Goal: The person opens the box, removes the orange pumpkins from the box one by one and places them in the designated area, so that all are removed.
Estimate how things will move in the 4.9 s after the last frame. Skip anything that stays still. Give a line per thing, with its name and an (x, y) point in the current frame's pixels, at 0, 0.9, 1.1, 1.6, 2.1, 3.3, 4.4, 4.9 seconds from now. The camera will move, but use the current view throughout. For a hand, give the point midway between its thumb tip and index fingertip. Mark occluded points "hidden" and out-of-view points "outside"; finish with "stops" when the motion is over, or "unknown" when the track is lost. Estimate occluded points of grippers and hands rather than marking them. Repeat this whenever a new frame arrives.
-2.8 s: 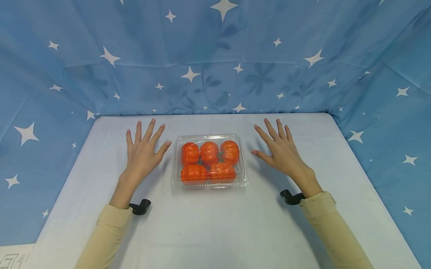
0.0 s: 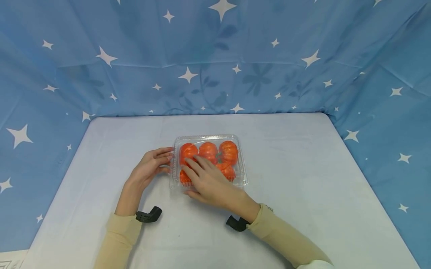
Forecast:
right hand: (186, 180) (186, 178) (187, 173) (187, 173) (187, 176) (215, 176) (235, 170) (239, 171)

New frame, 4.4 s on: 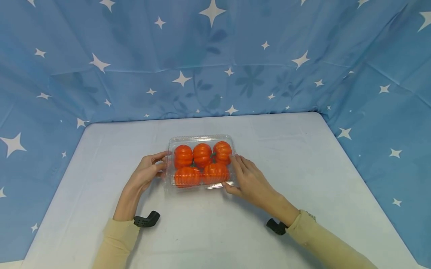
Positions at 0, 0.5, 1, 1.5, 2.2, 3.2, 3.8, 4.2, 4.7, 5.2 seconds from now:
clear plastic clamshell box: (202, 162) (202, 163) (201, 162) (201, 160) (199, 155) (198, 153) (196, 160) stops
left hand: (171, 158) (171, 158) (170, 159) (172, 158) (171, 157) (169, 160) (166, 160) stops
right hand: (230, 171) (234, 172) (233, 167) (237, 140) (234, 121) (230, 118) (226, 125) (225, 132) (224, 137) (225, 138)

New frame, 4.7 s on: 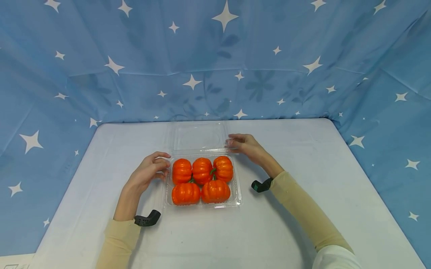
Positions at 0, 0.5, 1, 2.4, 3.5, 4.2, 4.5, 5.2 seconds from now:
small orange pumpkin: (223, 169) (223, 169) (223, 169) (222, 168) (223, 167) (227, 167) (229, 167) (231, 161)
right hand: (232, 140) (233, 142) (237, 146) (223, 168) (225, 168) (232, 166) (235, 166) (239, 162)

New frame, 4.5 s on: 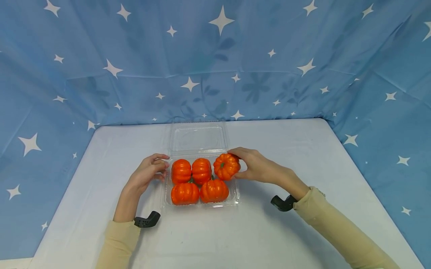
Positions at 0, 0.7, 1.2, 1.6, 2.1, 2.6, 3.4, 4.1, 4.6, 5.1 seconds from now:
small orange pumpkin: (227, 167) (229, 161) (232, 156) (234, 153) (239, 148) (245, 143) (250, 139) (253, 141) stops
right hand: (233, 166) (237, 161) (241, 155) (243, 153) (248, 148) (253, 143) (258, 140) (262, 141) stops

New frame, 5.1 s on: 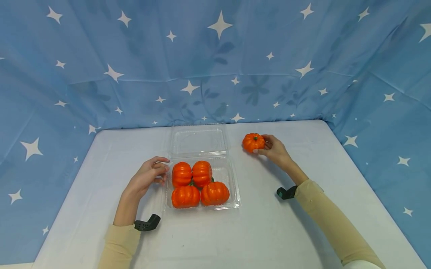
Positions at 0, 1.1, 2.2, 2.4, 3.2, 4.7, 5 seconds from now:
right hand: (262, 143) (265, 143) (254, 146) (251, 147) (231, 155) (215, 186) (213, 188)

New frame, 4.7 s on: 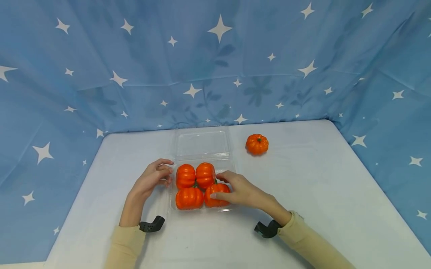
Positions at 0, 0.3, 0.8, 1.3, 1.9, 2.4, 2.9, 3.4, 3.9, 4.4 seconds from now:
small orange pumpkin: (218, 195) (217, 195) (217, 196) (217, 199) (218, 200) (218, 200) (217, 192) (220, 183) (226, 175) (231, 168)
right hand: (217, 187) (216, 190) (216, 192) (217, 197) (219, 198) (221, 200) (220, 193) (224, 184) (231, 176) (236, 169)

